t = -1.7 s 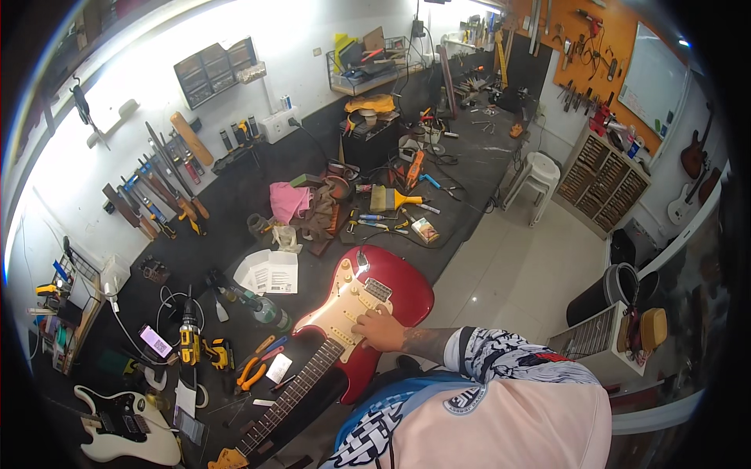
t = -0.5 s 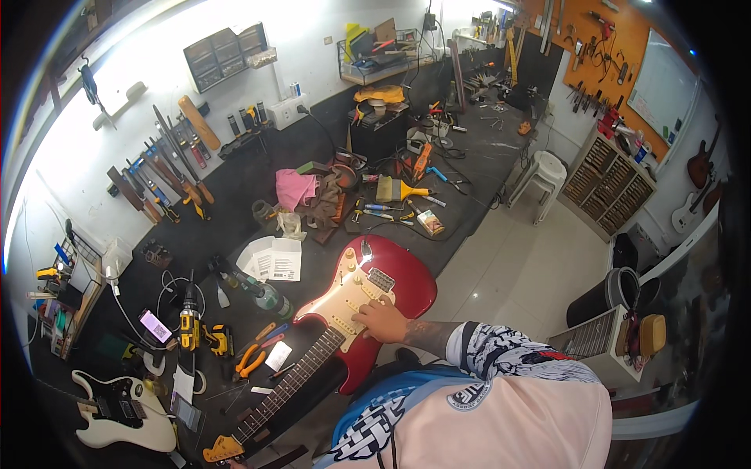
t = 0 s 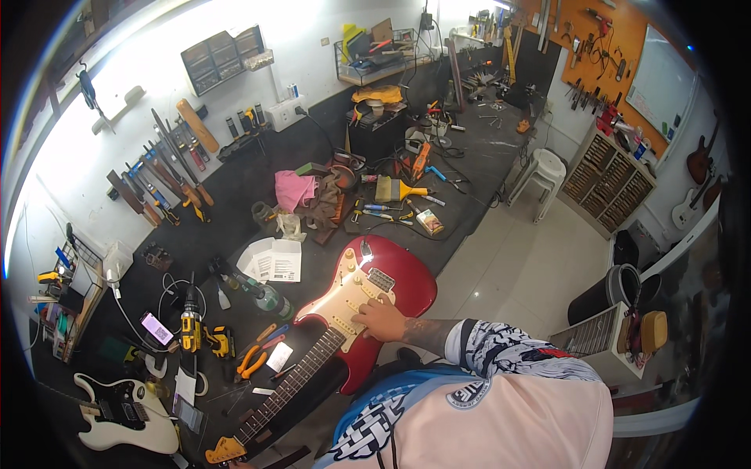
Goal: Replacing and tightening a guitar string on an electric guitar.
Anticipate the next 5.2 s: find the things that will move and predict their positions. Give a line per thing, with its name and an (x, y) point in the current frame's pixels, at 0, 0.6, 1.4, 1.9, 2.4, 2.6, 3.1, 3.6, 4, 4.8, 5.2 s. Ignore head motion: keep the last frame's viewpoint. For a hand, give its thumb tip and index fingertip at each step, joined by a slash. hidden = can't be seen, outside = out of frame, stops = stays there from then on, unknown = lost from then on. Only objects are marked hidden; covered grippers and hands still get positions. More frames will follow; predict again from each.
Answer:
right hand: (366, 332)/(356, 318) (366, 330)/(357, 318) (364, 324)/(354, 315) (365, 314)/(358, 307) (368, 312)/(362, 305) (361, 319)/(359, 316) (358, 324)/(354, 317) (359, 324)/(356, 316) (358, 324)/(357, 317) (365, 323)/(359, 319) (359, 314)/(352, 315)

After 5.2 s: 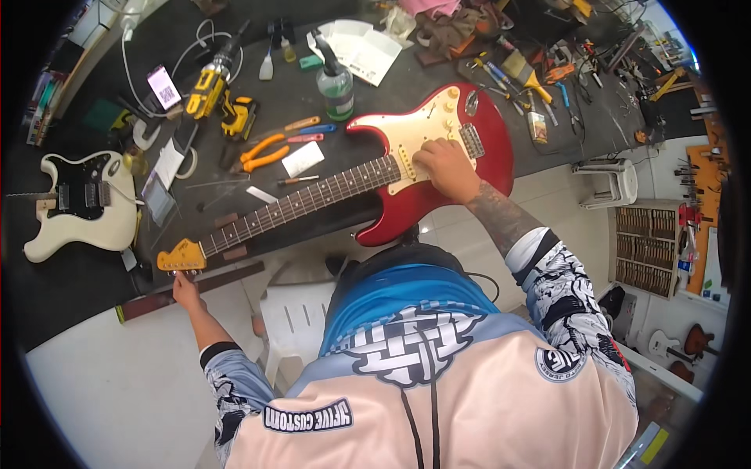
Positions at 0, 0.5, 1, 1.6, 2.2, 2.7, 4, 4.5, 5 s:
right hand: (428, 162)/(418, 157) (421, 158)/(415, 155) (421, 157)/(417, 153) (421, 170)/(420, 160) (426, 172)/(425, 167) (412, 174)/(415, 163) stops

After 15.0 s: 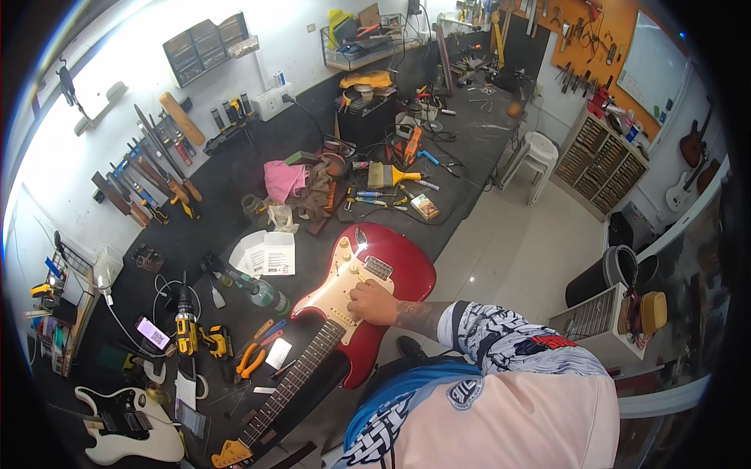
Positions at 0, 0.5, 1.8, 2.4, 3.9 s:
red electric guitar: (349, 300) (347, 299) (344, 317) (343, 313) (349, 302)
left hand: (241, 453)/(241, 456) (240, 455)/(240, 459) outside/(234, 465) (234, 463)/(239, 462) (234, 450)/(234, 450)
right hand: (357, 318)/(357, 309) (356, 318)/(353, 307) (363, 305)/(354, 296) (364, 300)/(355, 292) (359, 312)/(352, 302)

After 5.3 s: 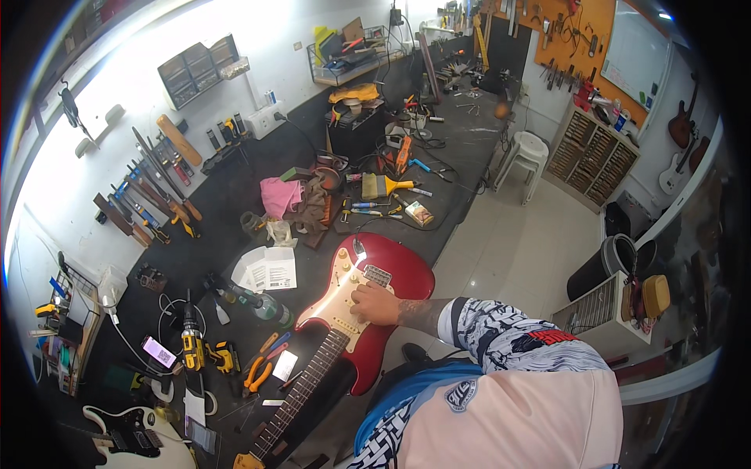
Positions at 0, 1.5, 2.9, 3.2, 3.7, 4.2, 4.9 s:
left hand: (242, 468)/outside outside outside outside outside outside outside

